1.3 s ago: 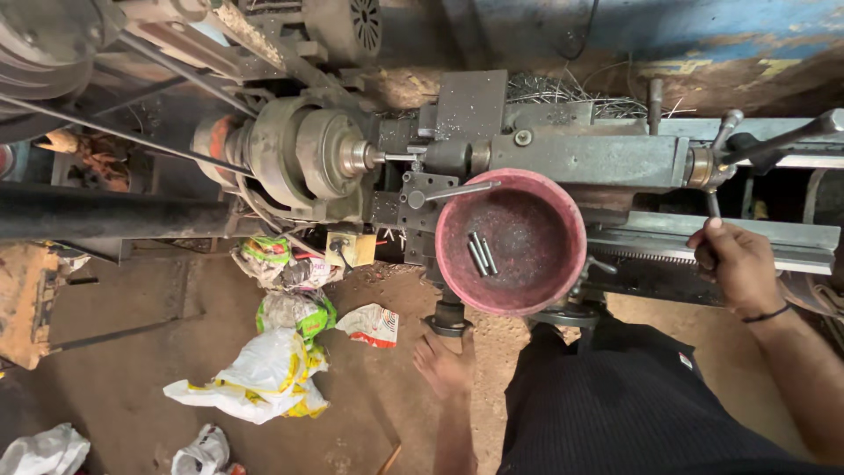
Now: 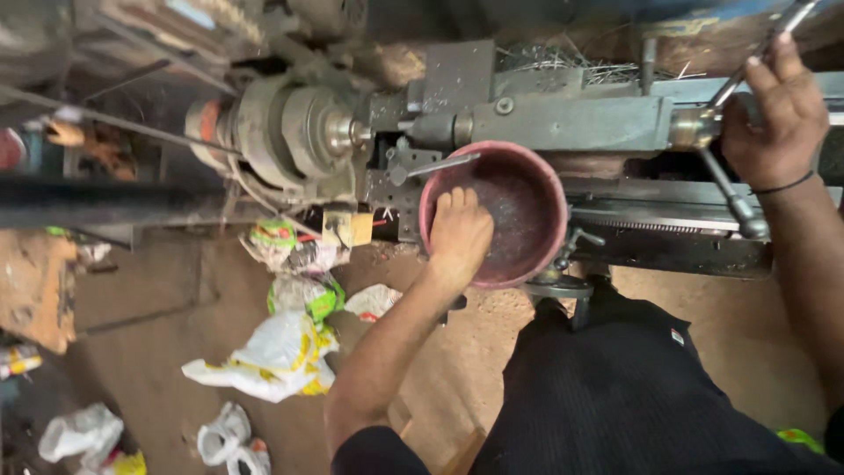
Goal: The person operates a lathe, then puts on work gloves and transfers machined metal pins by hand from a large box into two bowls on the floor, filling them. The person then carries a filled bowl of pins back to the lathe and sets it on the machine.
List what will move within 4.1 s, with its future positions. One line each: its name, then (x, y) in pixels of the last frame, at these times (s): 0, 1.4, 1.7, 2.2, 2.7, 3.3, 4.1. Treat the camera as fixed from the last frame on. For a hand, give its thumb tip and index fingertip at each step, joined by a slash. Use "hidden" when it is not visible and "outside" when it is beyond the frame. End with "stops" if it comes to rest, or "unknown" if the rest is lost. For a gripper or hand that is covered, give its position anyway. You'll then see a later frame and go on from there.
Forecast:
spoked tailstock handwheel: (703, 127) (806, 96) outside outside (771, 119) (772, 124) (765, 131)
small cross-slide handwheel: hidden (472, 324) (472, 324) (481, 345) (450, 323) stops
left hand: (482, 226)/(477, 218) (378, 114)/(388, 108) (397, 105)/(398, 66) (435, 315)/(471, 330) (469, 332)/(457, 323) (471, 332)/(417, 321) (395, 313)/(412, 308)
right hand: (745, 91)/(753, 63) outside/(833, 174) outside outside (797, 181)/(760, 222) (782, 188)/(744, 219) (789, 61)/(823, 24)

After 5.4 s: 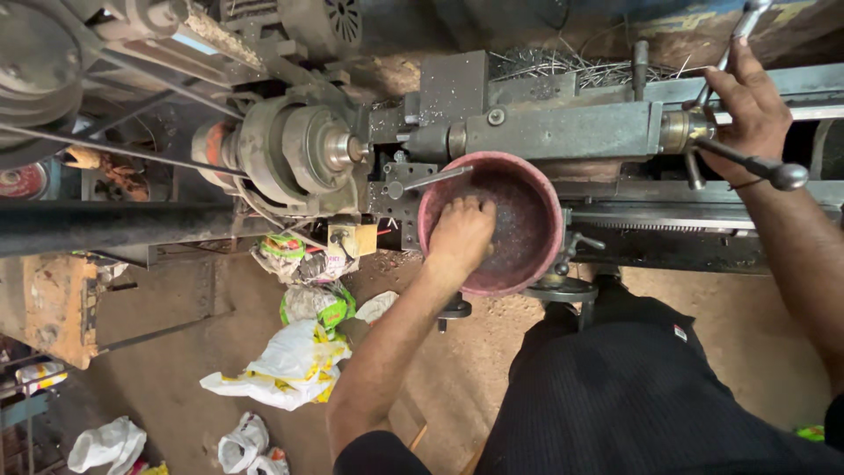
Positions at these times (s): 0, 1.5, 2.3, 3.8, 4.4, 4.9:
spoked tailstock handwheel: (696, 129) (682, 138) (683, 137) (693, 132) stops
left hand: (486, 241)/(483, 215) (381, 150)/(383, 151) (378, 166)/(372, 145) (465, 314)/(419, 305) (399, 308)/(403, 299) (481, 257)/(464, 255)
right hand: (684, 105)/(711, 73) (684, 140)/(690, 112) (706, 184)/(697, 177) (698, 182)/(677, 200) (671, 134)/(692, 123) (720, 95)/(723, 66)

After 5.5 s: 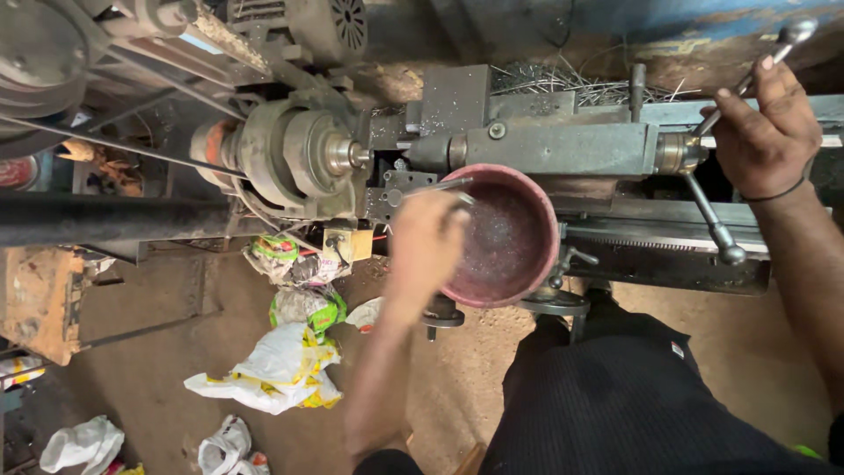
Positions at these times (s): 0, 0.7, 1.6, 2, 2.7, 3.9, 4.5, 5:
pink plastic bowl: (494, 235) (494, 235) (494, 235) (494, 235) (494, 235) (494, 235) (494, 235) (539, 246)
small steel pin: (464, 199) (400, 143) (384, 154) (384, 154) (384, 154) (384, 154) hidden hidden
left hand: (457, 213)/(452, 195) (375, 156)/(386, 153) (372, 246)/(365, 237) (448, 316)/(448, 324) (455, 323)/(419, 311) (330, 242)/(302, 251) (443, 296)/(406, 263) (472, 282)/(468, 248)
right hand: (722, 104)/(722, 93) (697, 116)/(697, 98) (698, 201)/(681, 226) (702, 200)/(681, 227) (696, 199)/(674, 221) (804, 87)/(757, 92) (692, 185)/(697, 170) (763, 412)/(781, 405)

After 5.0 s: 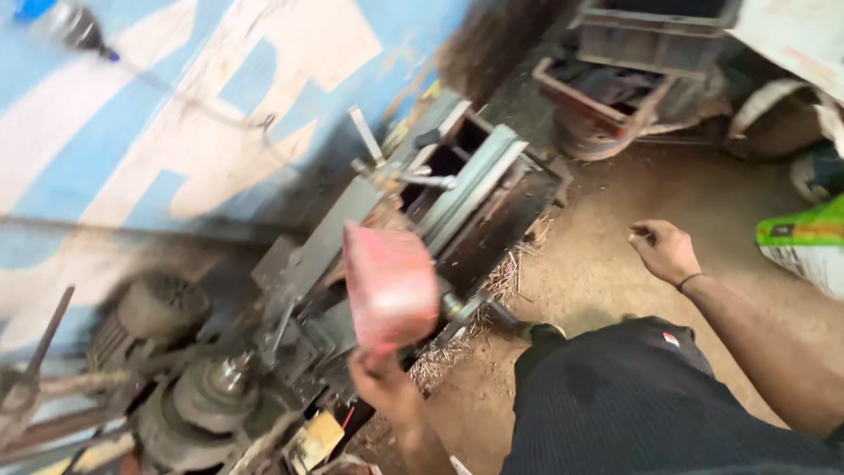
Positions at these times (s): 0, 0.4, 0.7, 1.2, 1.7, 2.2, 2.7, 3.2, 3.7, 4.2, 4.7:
pink plastic bowl: (389, 286) (282, 241) (489, 201) (791, 141) (799, 193) outside outside outside stops
left hand: (378, 349)/(361, 335) (286, 268)/(304, 211) (566, 65)/(511, 48) outside outside outside outside outside outside outside outside
right hand: (626, 233)/(628, 220) (815, 290)/(810, 278) outside outside outside outside outside outside outside outside outside

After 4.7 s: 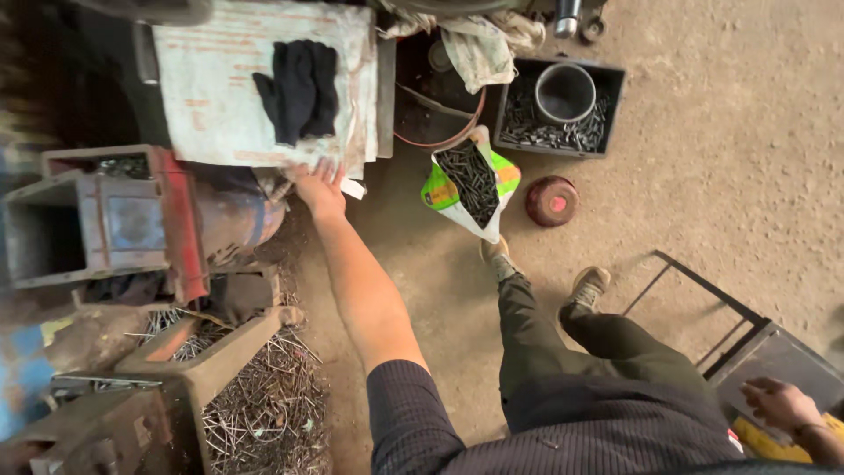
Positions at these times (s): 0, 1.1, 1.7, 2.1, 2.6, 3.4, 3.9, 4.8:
black work gloves: (298, 90) (289, 110) (617, 217) (702, 192) outside outside outside outside
left hand: (281, 145)/(296, 144) (263, 93)/(259, 107) (624, 244)/(633, 231) (707, 166)/(724, 178) outside outside outside outside
right hand: (718, 370)/(724, 370) (694, 319)/(702, 315) (614, 216)/(632, 193) (738, 201)/(748, 190) outside outside outside outside

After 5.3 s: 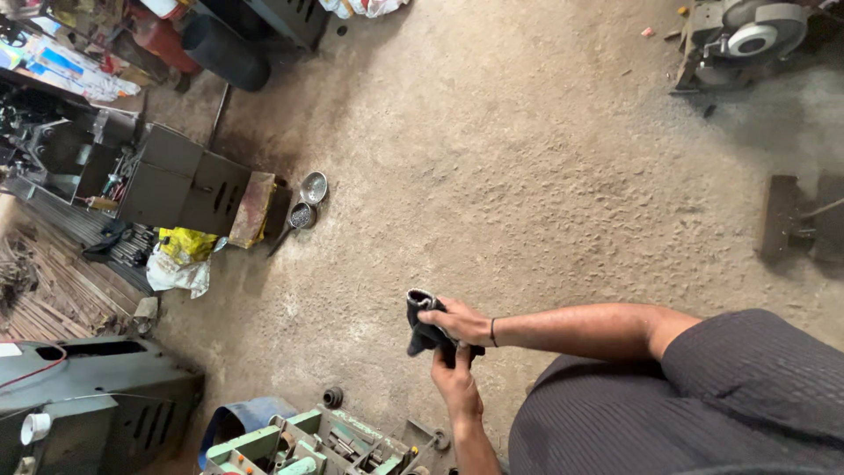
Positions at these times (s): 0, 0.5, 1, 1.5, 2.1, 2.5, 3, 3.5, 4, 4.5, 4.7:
black work gloves: (430, 327) (445, 349) (457, 357) (459, 363) (444, 322) (451, 300) (461, 288) (486, 302) (481, 309) (454, 349) (458, 355)
left hand: (454, 342)/(455, 332) (431, 372)/(441, 343) (462, 371)/(455, 352) (464, 356)/(463, 346) (473, 325)/(469, 335) (460, 314)/(455, 319) (475, 306)/(470, 307) (492, 298)/(485, 306) (481, 300)/(480, 303) (443, 347)/(454, 335) (431, 352)/(449, 344)
right hand: (423, 315)/(424, 316) (451, 369)/(435, 339) (467, 343)/(458, 337) (469, 355)/(464, 351) (445, 303)/(432, 302) (448, 305)/(437, 298) (411, 268)/(407, 266) (415, 250)/(420, 243) (417, 242)/(419, 223) (454, 353)/(452, 338) (450, 343)/(454, 350)

